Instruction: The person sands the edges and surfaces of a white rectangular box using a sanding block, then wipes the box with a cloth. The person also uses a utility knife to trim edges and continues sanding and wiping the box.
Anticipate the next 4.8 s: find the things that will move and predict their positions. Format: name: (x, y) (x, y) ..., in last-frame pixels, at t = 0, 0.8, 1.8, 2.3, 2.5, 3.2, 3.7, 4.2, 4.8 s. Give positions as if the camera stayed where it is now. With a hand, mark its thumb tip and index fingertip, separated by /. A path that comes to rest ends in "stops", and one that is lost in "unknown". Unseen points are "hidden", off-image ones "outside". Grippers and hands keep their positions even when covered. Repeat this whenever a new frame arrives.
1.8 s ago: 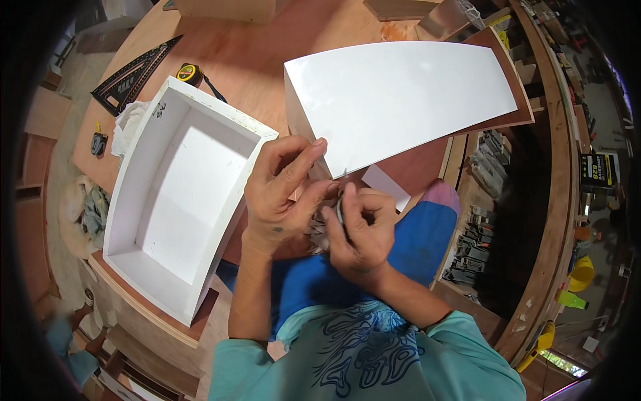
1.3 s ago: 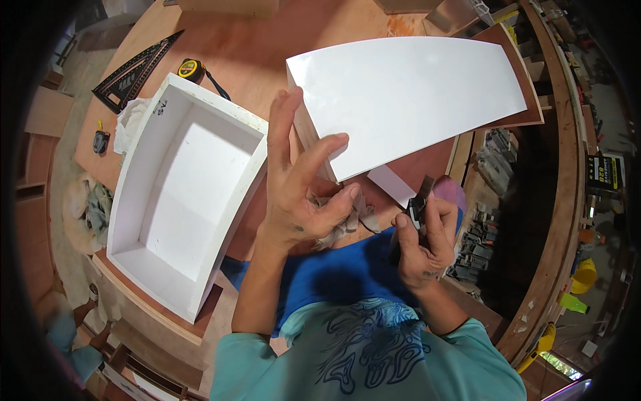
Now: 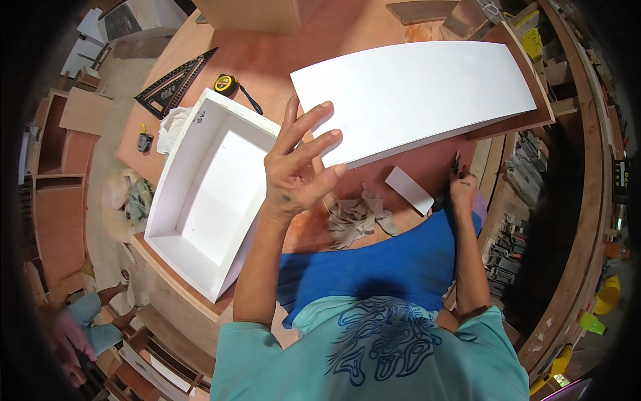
white drawer box with wooden front: (411, 100) (394, 97) (417, 98) (405, 97) (410, 97) (396, 90) (414, 57) (383, 69) (393, 58)
black utility knife: (456, 168) hidden hidden (445, 181) stops
left hand: (335, 166)/(339, 133) (326, 74)/(323, 63) (308, 75)/(304, 60) (273, 97)/(271, 84) (299, 155)/(278, 125) (306, 147)/(295, 127) outside outside (440, 21)/outside
right hand: (452, 174)/(459, 164) (362, 171)/(364, 154) (408, 158)/(390, 121) (293, 225)/(272, 205) (399, 187)/(410, 165) (455, 110)/(470, 109) (434, 123)/(429, 131) (369, 132)/(359, 136) (374, 145)/(368, 151)

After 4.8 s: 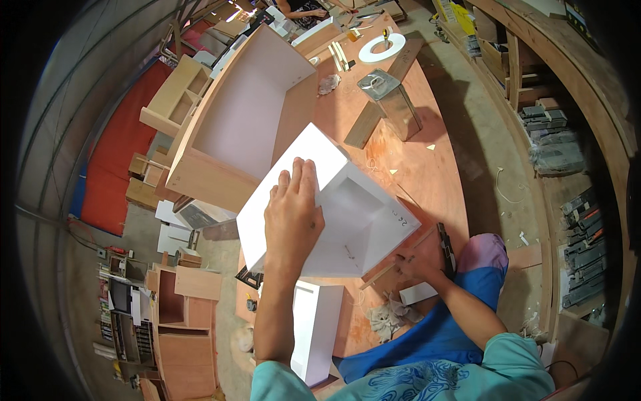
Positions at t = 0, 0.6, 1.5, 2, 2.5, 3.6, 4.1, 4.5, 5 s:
white drawer box with wooden front: (335, 213) (346, 204) (346, 181) (331, 198) (326, 209) (323, 223) (306, 219) (307, 216) (308, 212)
white-backed sanding block: (419, 293) (419, 293) (419, 293) (419, 293) (419, 293) (437, 235) (367, 184) (342, 145) (350, 96)
left hand: (301, 206)/(303, 161) (332, 202)/(327, 160) (322, 154)/(290, 134) (337, 136)/(320, 138) (334, 121)/(328, 128) (365, 190)/(337, 154) (394, 219)/(334, 185) (394, 216)/(338, 182) (388, 213)/(343, 176)
right hand: (391, 256)/(393, 261) (437, 218)/(432, 223) (464, 210)/(457, 212) (463, 209)/(459, 211) (453, 218)/(457, 209) (442, 251)/(421, 210) (401, 204)/(363, 175) (382, 162)/(346, 141) (367, 109)/(356, 89)

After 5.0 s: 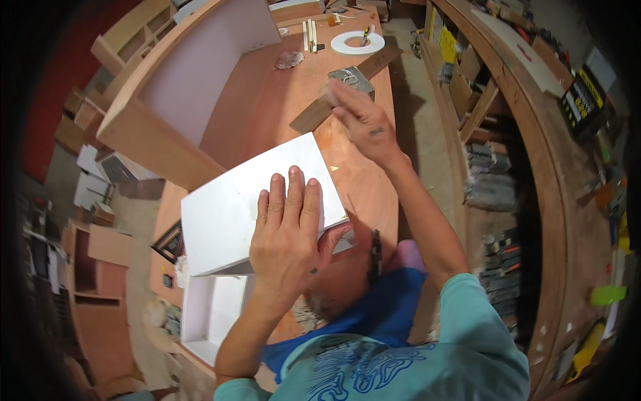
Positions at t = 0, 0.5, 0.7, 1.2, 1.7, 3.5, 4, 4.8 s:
white drawer box with wooden front: (262, 211) (296, 208) (312, 202) (297, 211) (309, 215) (272, 217) (266, 220) (253, 221)
white-backed sanding block: (335, 98) (367, 223) (377, 211) (386, 213) (386, 210) (373, 256) (364, 228) (345, 255)
beige wiping cloth: (311, 313) (311, 313) (311, 313) (311, 313) (311, 313) (311, 313) (311, 313) (320, 298)
left hand: (344, 225)/(309, 181) (312, 249)/(310, 206) (322, 230)/(275, 159) (277, 148)/(270, 146) (308, 161)/(305, 147) (221, 281)/(197, 220) (230, 260)/(224, 252) (316, 309)/(308, 294)
right hand: (342, 113)/(338, 89) (385, 209)/(368, 204) (395, 201)/(380, 194) (402, 204)/(389, 193) (401, 200)/(388, 193) (399, 236)/(364, 223) (386, 211)/(363, 202) (334, 265)/(344, 246)

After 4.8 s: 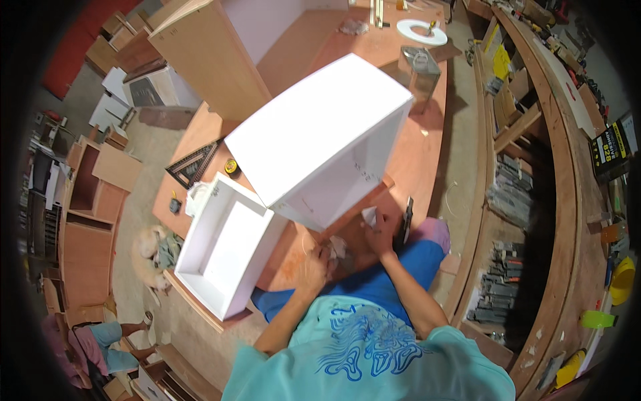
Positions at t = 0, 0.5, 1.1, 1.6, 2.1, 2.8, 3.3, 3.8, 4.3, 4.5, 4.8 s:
white drawer box with wooden front: (325, 145) (325, 145) (332, 124) (333, 130) (333, 134) (314, 146) (324, 136) (320, 137) (321, 135) (328, 136) (322, 130)
white-backed sanding block: (371, 218) hidden hidden (375, 234) stops
beige wiping cloth: (338, 254) (322, 220) (269, 190) (246, 173) (254, 198) (333, 70) (403, 52) (283, 173) (255, 201) (263, 116) (264, 179)
left hand: (330, 264)/(326, 246) (274, 230)/(275, 208) (242, 129)/(246, 114) (234, 140)/(259, 147) (237, 141)/(264, 136) (243, 151)/(234, 129) (244, 142)/(230, 124) (239, 150)/(230, 131) (245, 140)/(235, 124) (250, 138)/(241, 122) (250, 143)/(241, 127)
right hand: (358, 225)/(373, 208) (328, 243)/(326, 208) (305, 207)/(297, 194) (285, 171)/(268, 164) (286, 198)/(281, 188) (332, 83)/(341, 79) (405, 50)/(404, 48) (312, 189)/(294, 176) (281, 191)/(273, 178) (285, 122)/(284, 100) (303, 203)/(287, 181)

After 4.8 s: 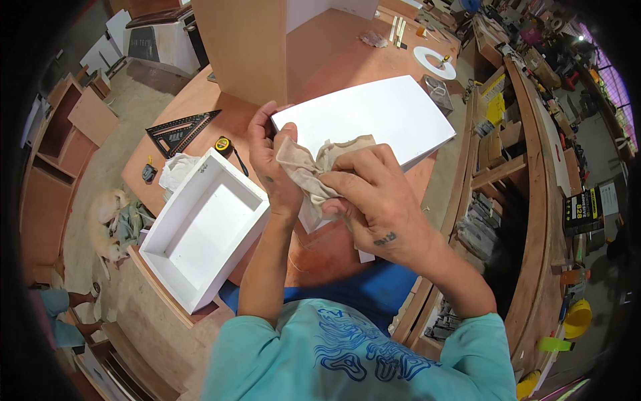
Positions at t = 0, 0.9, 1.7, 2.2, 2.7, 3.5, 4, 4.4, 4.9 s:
white drawer box with wooden front: (361, 135) (360, 142) (353, 139) (351, 141) (340, 139) (352, 138) (345, 141) (359, 141) (365, 137)
beige wiping cloth: (320, 170) (345, 131) (366, 136) (466, 127) (376, 132) (338, 163) (415, 129) (416, 128) (379, 166)
left hand: (287, 126)/(276, 106) (284, 121)/(274, 103) (269, 125)/(262, 106) (263, 125)/(256, 107) (251, 132)/(244, 113) (259, 129)/(250, 110) (260, 125)/(253, 108) (295, 171)/(291, 145) (336, 204)/(325, 189)
right hand: (340, 204)/(334, 178) (342, 153)/(357, 147) (371, 163)/(375, 159) (469, 126)/(469, 123) (379, 160)/(384, 159) (344, 195)/(347, 184) (407, 152)/(410, 146) (410, 149)/(414, 139) (414, 179)/(406, 159)

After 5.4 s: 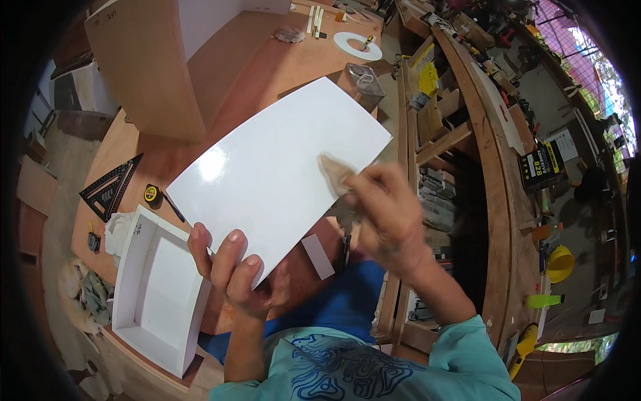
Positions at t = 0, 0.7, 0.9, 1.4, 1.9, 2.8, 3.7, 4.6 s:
white drawer box with wooden front: (278, 175) (283, 166) (278, 164) (269, 172) (257, 178) (267, 187) (320, 193) (336, 188)
beige wiping cloth: (338, 175) (226, 236) (249, 215) (415, 135) (348, 121) (355, 222) (357, 223) (350, 232)
left hand: (275, 264)/(254, 259) (284, 259)/(206, 259) (271, 269)/(199, 273) (241, 260)/(218, 252) (234, 276)/(217, 267) (248, 223)/(247, 175) (329, 245)/(337, 249) (310, 146)/(330, 114)
right hand: (354, 204)/(346, 189) (247, 317)/(216, 263) (271, 267)/(256, 220) (426, 122)/(419, 110) (350, 122)/(347, 114) (371, 213)/(360, 208) (372, 220)/(367, 213) (363, 233)/(358, 223)

